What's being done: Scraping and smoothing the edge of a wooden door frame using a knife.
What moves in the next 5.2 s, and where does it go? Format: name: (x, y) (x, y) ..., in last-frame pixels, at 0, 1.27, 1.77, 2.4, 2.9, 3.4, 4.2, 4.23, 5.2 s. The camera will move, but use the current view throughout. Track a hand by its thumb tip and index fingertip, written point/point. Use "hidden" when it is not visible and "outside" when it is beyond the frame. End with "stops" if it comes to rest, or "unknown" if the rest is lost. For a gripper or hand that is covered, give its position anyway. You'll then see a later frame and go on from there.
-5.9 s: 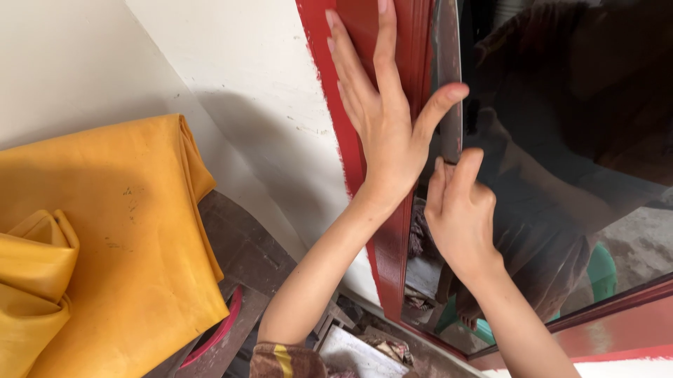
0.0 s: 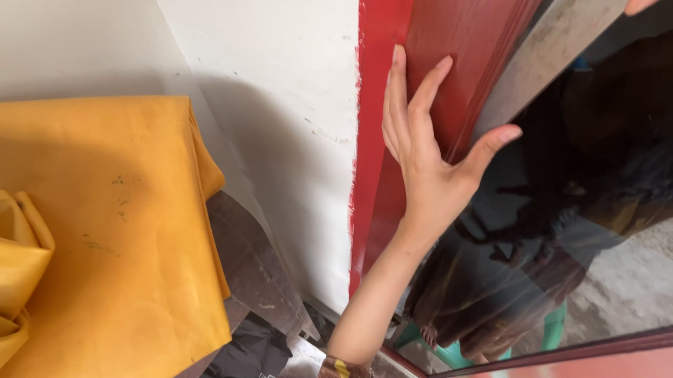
knife with a wooden handle: hidden hidden hidden (535, 98) (541, 110) (528, 122) (524, 121) (525, 120) (525, 127)
left hand: (521, 138)/(444, 63) (518, 161)/(444, 73) (513, 174)/(443, 81) (511, 179)/(441, 84) (513, 188)/(444, 86) (507, 195)/(443, 91) (505, 187)/(449, 94) (504, 185)/(450, 94) (500, 193)/(437, 95)

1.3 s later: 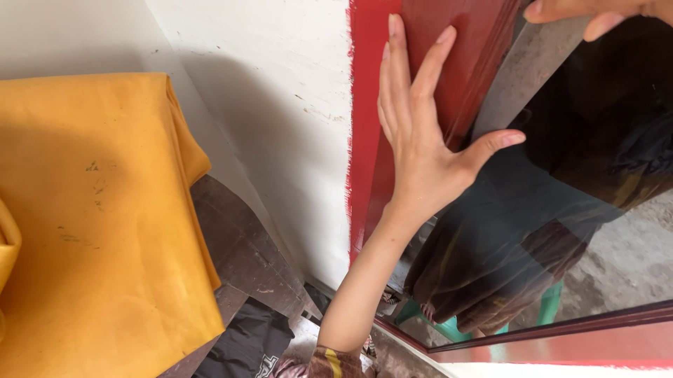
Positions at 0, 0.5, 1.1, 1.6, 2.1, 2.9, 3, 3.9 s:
knife with a wooden handle: hidden hidden (543, 64) (549, 77) (534, 92) (530, 91) (531, 89) (530, 97)
left hand: (525, 134)/(443, 35) (519, 149)/(443, 45) (516, 154)/(441, 48) (518, 164)/(444, 50) (511, 172)/(442, 57) (509, 163)/(449, 60) (509, 161)/(451, 60) (504, 170)/(435, 62)

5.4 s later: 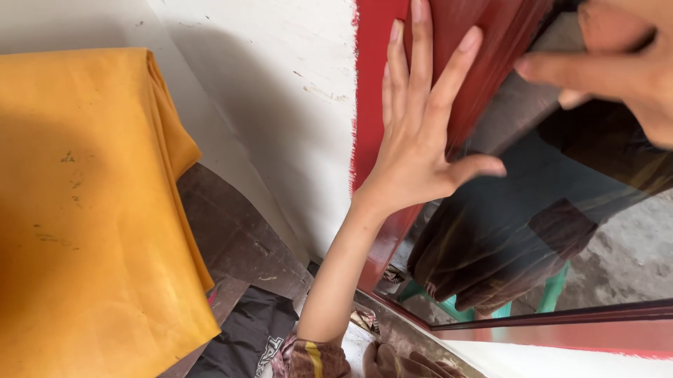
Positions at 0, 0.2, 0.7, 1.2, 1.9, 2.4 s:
knife with a wooden handle: hidden (526, 98) (522, 114) (551, 261) (570, 285) (604, 226)
left hand: (511, 168)/(478, 40) (504, 172)/(478, 43) (500, 183)/(477, 52) (480, 285)/(448, 252) (481, 302)/(479, 291) (498, 274)/(495, 263)

